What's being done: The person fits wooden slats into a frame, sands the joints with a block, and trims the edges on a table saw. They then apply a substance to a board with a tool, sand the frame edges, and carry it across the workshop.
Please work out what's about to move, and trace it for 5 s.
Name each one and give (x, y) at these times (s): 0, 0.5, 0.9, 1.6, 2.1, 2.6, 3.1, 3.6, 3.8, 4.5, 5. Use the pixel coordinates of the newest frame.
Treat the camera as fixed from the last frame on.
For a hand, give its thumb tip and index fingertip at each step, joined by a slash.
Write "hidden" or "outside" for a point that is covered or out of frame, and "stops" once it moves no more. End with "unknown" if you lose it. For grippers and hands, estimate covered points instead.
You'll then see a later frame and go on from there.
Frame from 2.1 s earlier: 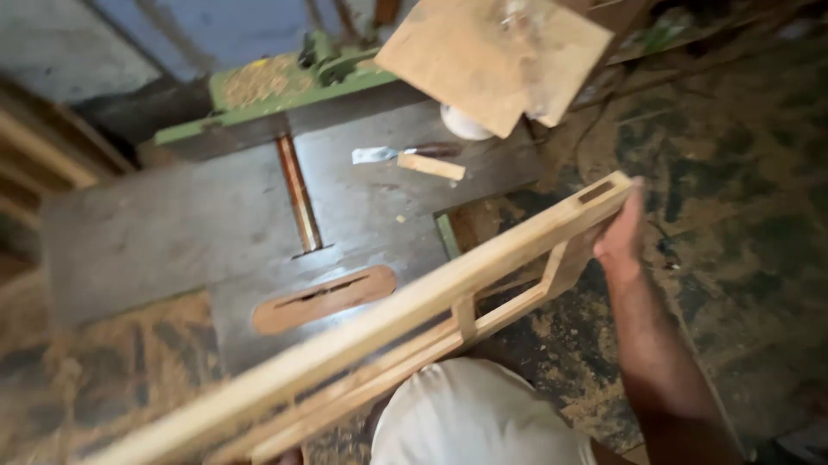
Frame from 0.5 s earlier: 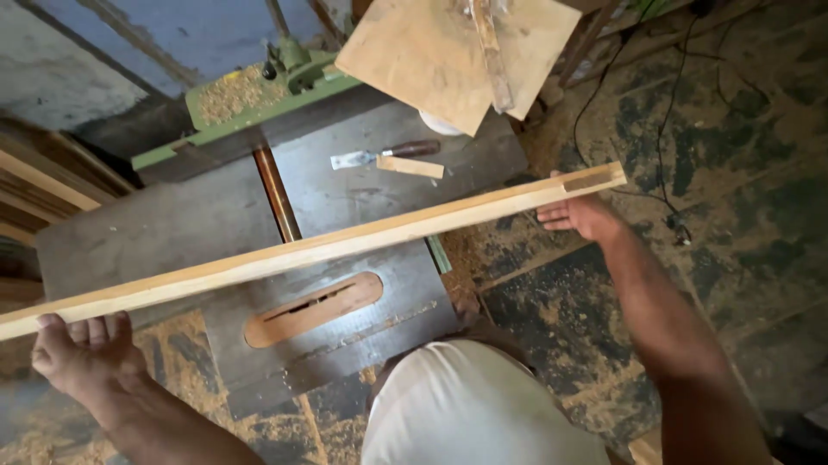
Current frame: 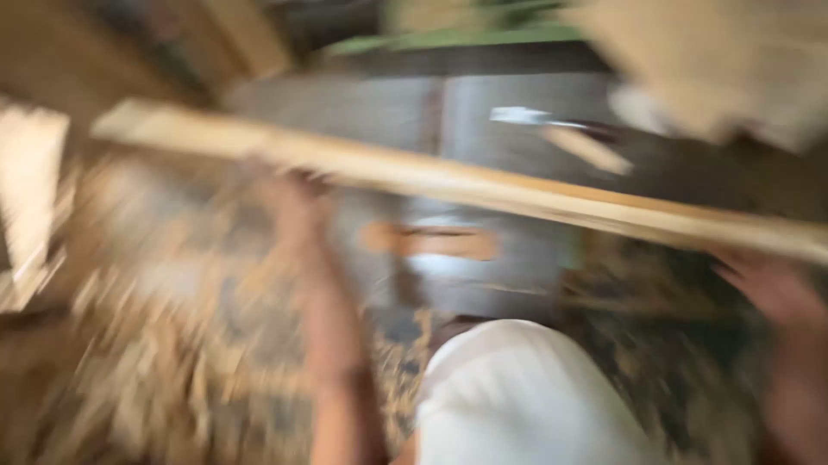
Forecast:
wooden frame with slats: (453, 185) (443, 174) (367, 177) (427, 164) stops
small flat wooden stick: (586, 150) (586, 150) (586, 150) (583, 149) (643, 247) outside outside outside outside outside outside
flat metal scraper blade: (789, 61) (789, 61) (789, 61) (789, 61) (789, 61) (789, 61) (800, 34) (754, 22) (744, 29) (753, 20) (761, 16)
notched plywood board: (705, 58) (705, 58) (705, 58) (705, 58) (705, 58) (705, 58) (705, 58) (705, 58) (705, 58) (705, 58) (747, 40)
left hand: (283, 165)/(275, 153) (264, 125)/(294, 125) (357, 122)/(306, 87) (507, 142)/(473, 115) (579, 136)/(557, 97) (785, 143)/outside (748, 76)/(772, 87) (737, 60)/(714, 53) (727, 61)/(707, 62) (732, 57)/(712, 51) (716, 64)/(715, 41)
right hand: (772, 247)/(746, 229) (630, 153)/(605, 147) (648, 262)/(634, 258) (611, 159)/(615, 147) (652, 258)/(651, 244) outside outside outside outside outside outside

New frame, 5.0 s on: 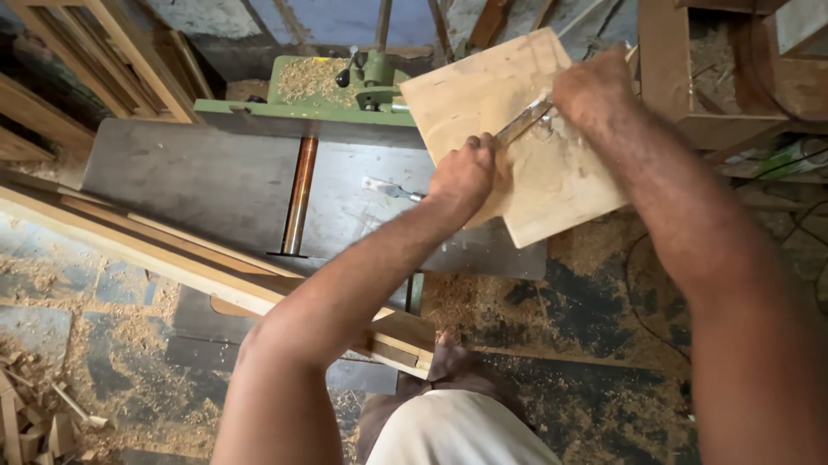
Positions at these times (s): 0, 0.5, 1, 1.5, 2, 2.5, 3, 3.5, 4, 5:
wooden frame with slats: (168, 256) (168, 256) (168, 256) (168, 256) (190, 270) (166, 264) (151, 259) (148, 259) (146, 263) (213, 288)
small flat wooden stick: (589, 78) (596, 85) (622, 146) (475, 286) (389, 303) (465, 309) (404, 325) (411, 321) (485, 357) (485, 331)
flat metal scraper blade: (520, 124) (525, 123) (522, 148) (519, 164) stops
notched plywood board: (520, 139) (518, 137) (503, 138) stops
left hand: (480, 163)/(481, 142) (489, 158)/(486, 148) (507, 196)/(495, 189) (184, 272)/(134, 260) (247, 299)/(293, 276) (270, 297)/(322, 273) (264, 300)/(322, 275) (264, 304)/(321, 279) (263, 304)/(321, 284) (314, 324)/(357, 282)
right hand: (576, 101)/(580, 103) (585, 107)/(583, 110) (617, 158)/(608, 137) (497, 299)/(476, 279) (405, 314)/(360, 318) (469, 332)/(430, 305) (395, 363)/(367, 332) (388, 355)/(391, 327) (466, 391)/(448, 364) (494, 357)/(449, 340)

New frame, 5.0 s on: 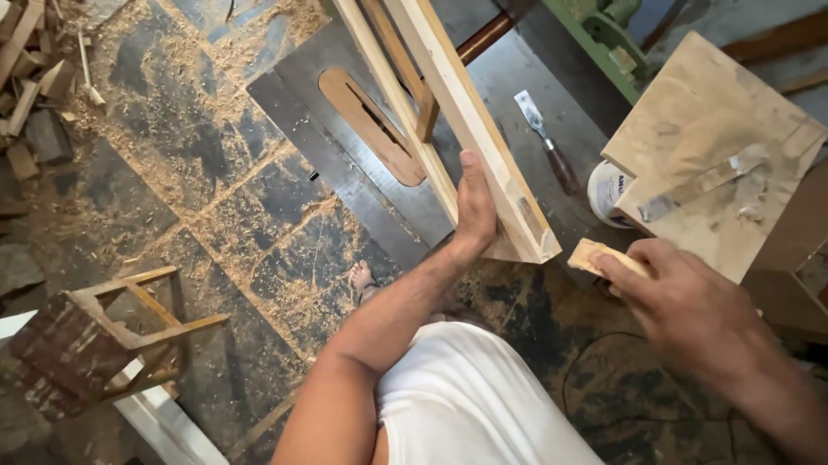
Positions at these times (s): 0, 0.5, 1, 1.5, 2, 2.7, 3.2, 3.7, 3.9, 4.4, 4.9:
wooden frame with slats: (408, 58) (397, 50) (396, 54) (381, 71) (371, 71) (354, 75) (346, 73) (339, 69) (341, 67) (349, 69) (349, 74)
small flat wooden stick: (634, 271) (582, 294) (600, 284) (505, 234) (543, 244) (510, 303) (477, 222) (464, 260) (464, 285) (483, 257) (536, 370)
left hand: (464, 160)/(505, 162) (464, 158)/(507, 159) (461, 160)/(502, 162) (422, 172)/(469, 175) (414, 177)/(463, 192) (401, 184)/(448, 189) (405, 185)/(453, 193) (399, 183)/(449, 195) (402, 183)/(448, 201) stops
right hand: (617, 296)/(590, 257) (574, 308)/(581, 294) (593, 299)/(580, 271) (513, 258)/(492, 231) (537, 268)/(502, 229) (484, 309)/(471, 275) (487, 242)/(445, 209) (425, 244)/(431, 197) (428, 271)/(433, 224) (438, 249)/(462, 240) (476, 340)/(479, 314)

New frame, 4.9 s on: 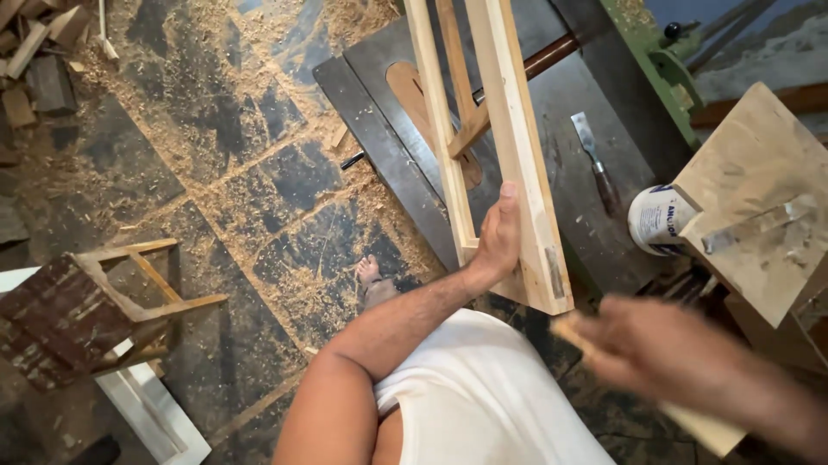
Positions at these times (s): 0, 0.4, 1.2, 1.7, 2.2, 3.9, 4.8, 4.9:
wooden frame with slats: (466, 71) (460, 71) (455, 65) (459, 73) (457, 68) (480, 33) stops
small flat wooden stick: (647, 385) (637, 356) (657, 294) (612, 324) (607, 301) hidden outside outside
left hand: (506, 188)/(533, 209) (503, 190)/(536, 208) (500, 187)/(536, 204) (501, 189)/(533, 205) (499, 188)/(533, 198) (446, 180)/(460, 171) outside outside
right hand: (583, 351)/(578, 325) (570, 320)/(583, 310) (637, 318)/(594, 275) (591, 328)/(573, 290) (573, 282)/(578, 280) (598, 268)/(607, 252) outside outside

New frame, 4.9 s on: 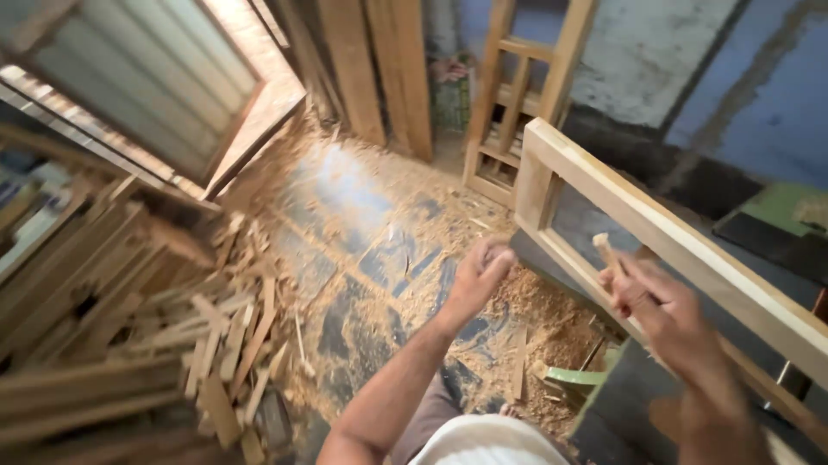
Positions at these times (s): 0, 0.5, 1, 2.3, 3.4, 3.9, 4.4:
wooden frame with slats: (731, 329) (731, 329) (709, 353) (727, 337) (729, 311) (729, 304) (740, 308)
small flat wooden stick: (625, 284) (587, 164) (568, 127) (610, 138) (590, 124) (612, 127) (608, 132)
left hand: (509, 255)/(508, 240) (517, 148)/(521, 129) (516, 122)/(541, 151) (514, 121)/(535, 155) (513, 117)/(536, 151) stops
right hand: (626, 284)/(614, 256) (575, 182)/(588, 158) (569, 137)/(550, 126) (589, 144)/(575, 139) (555, 134)/(549, 125) (570, 140)/(563, 138) (603, 145)/(582, 138)

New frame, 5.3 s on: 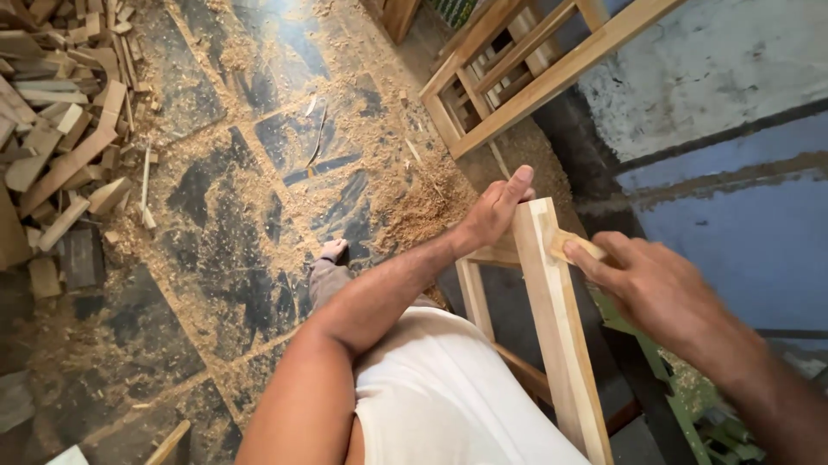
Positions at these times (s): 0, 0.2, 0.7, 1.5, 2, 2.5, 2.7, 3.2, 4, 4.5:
wooden frame with slats: (573, 413) (573, 417) (562, 432) (592, 434) (589, 434) (593, 430) (597, 430) (576, 410) (577, 379) (584, 385)
small flat wooden stick: (595, 258) (612, 286) (609, 358) (505, 302) (488, 292) (483, 307) (476, 315) (562, 291) (608, 245) (595, 252)
left hand: (520, 169)/(513, 215) (523, 174)/(514, 217) (528, 182)/(518, 225) (500, 259)/(519, 221) (491, 258)/(513, 222) (498, 256)/(513, 223) (509, 252)/(522, 223) (514, 253)/(527, 218) (520, 199)/(527, 216) (524, 200)/(527, 216)
right hand: (605, 281)/(557, 244) (612, 303)/(582, 258) (571, 319)/(569, 283) (507, 245)/(532, 243) (502, 241)/(527, 240) (498, 258)/(518, 258) (494, 270)/(513, 267) (556, 281)/(565, 314) (605, 270)/(564, 237) (588, 278)/(572, 239)

